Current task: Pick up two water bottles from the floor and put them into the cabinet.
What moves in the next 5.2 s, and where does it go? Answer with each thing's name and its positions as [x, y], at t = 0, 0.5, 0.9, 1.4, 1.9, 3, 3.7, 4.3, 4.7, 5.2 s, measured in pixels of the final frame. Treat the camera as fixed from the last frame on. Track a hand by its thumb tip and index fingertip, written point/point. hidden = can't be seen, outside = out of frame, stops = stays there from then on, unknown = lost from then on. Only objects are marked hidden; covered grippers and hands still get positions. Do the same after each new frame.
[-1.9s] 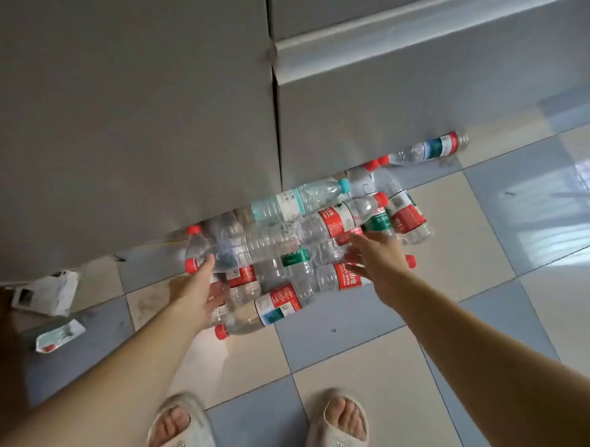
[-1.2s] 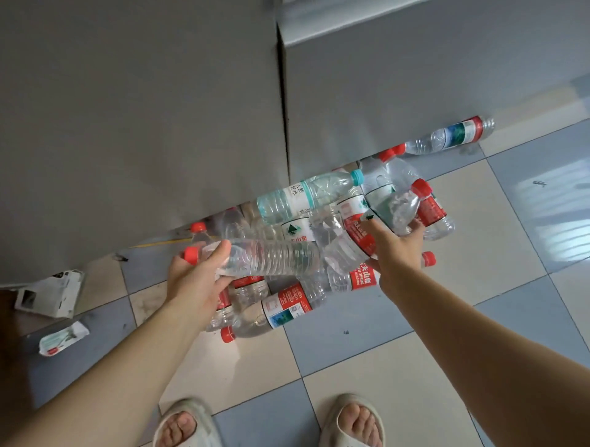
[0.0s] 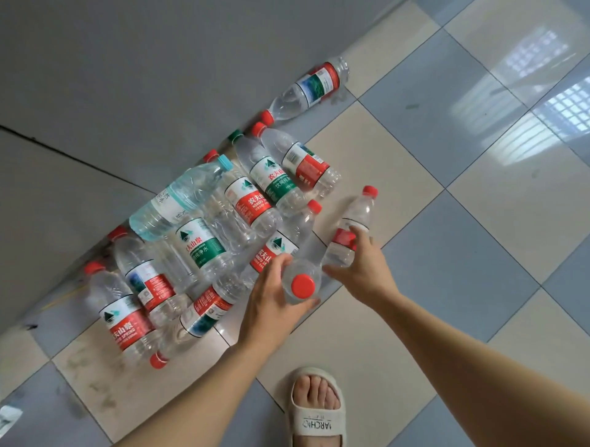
unlabeled clear bottle with red cap: [301, 281] [301, 279] [302, 278] [297, 276] outside hidden hidden hidden hidden hidden
red-capped bottle with red and white label: [351, 230] [351, 232] [359, 255] [354, 255] outside hidden hidden hidden hidden hidden
left hand: [321, 300]/[296, 259] [320, 293]/[302, 258] [320, 291]/[300, 261] [314, 284]/[299, 269] [78, 115]/[23, 46] unknown
right hand: [325, 263]/[346, 225] [333, 237]/[352, 227] [345, 267]/[366, 240] [334, 276]/[339, 255] [171, 155]/outside unknown

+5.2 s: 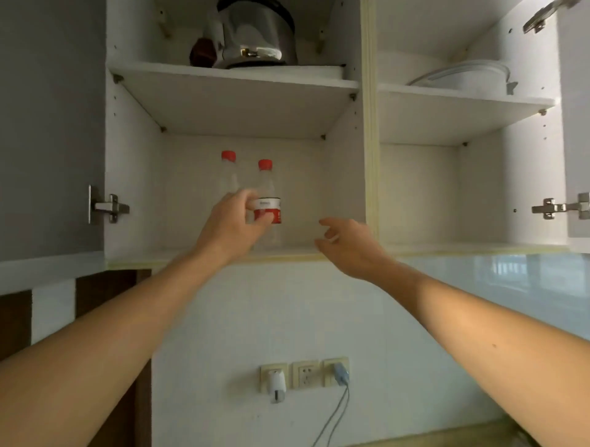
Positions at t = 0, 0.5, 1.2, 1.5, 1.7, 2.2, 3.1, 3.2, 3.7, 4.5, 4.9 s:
left hand: [270, 216]/[256, 199] [523, 400]/[527, 441] unknown
right hand: [316, 239]/[318, 219] outside unknown

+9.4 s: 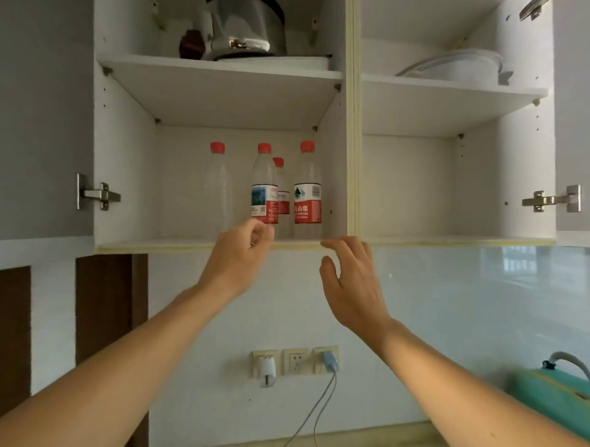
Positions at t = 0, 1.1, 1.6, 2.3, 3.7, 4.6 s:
left hand: [270, 226]/[271, 241] outside unknown
right hand: [327, 257]/[322, 242] outside unknown

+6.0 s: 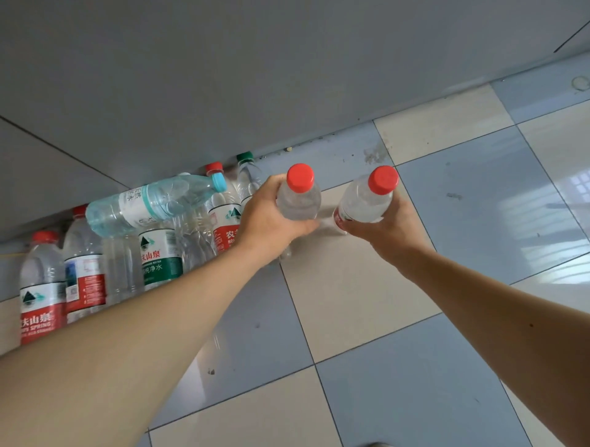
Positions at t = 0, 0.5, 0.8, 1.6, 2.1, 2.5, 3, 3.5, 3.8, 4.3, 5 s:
red-capped bottle with barcode label: [299, 196] [296, 234] [193, 223] hidden hidden hidden hidden hidden hidden hidden hidden
red-capped bottle with landscape label: [363, 201] [378, 230] [372, 218] hidden hidden hidden hidden hidden hidden hidden hidden
left hand: [320, 222]/[298, 184] [324, 270]/[301, 232] [249, 307]/[213, 215] unknown
right hand: [341, 220]/[361, 193] [342, 256]/[365, 232] [309, 271]/[361, 206] unknown

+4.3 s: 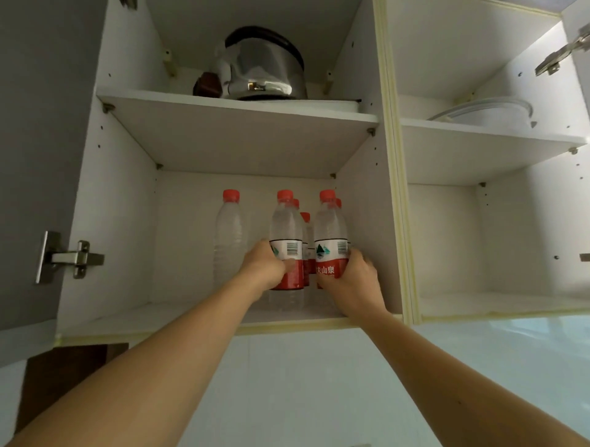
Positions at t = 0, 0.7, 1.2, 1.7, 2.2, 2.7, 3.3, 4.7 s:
left hand: [292, 262]/[286, 251] [314, 299]/[309, 298] outside unknown
right hand: [317, 275]/[341, 254] [397, 382]/[389, 338] outside unknown

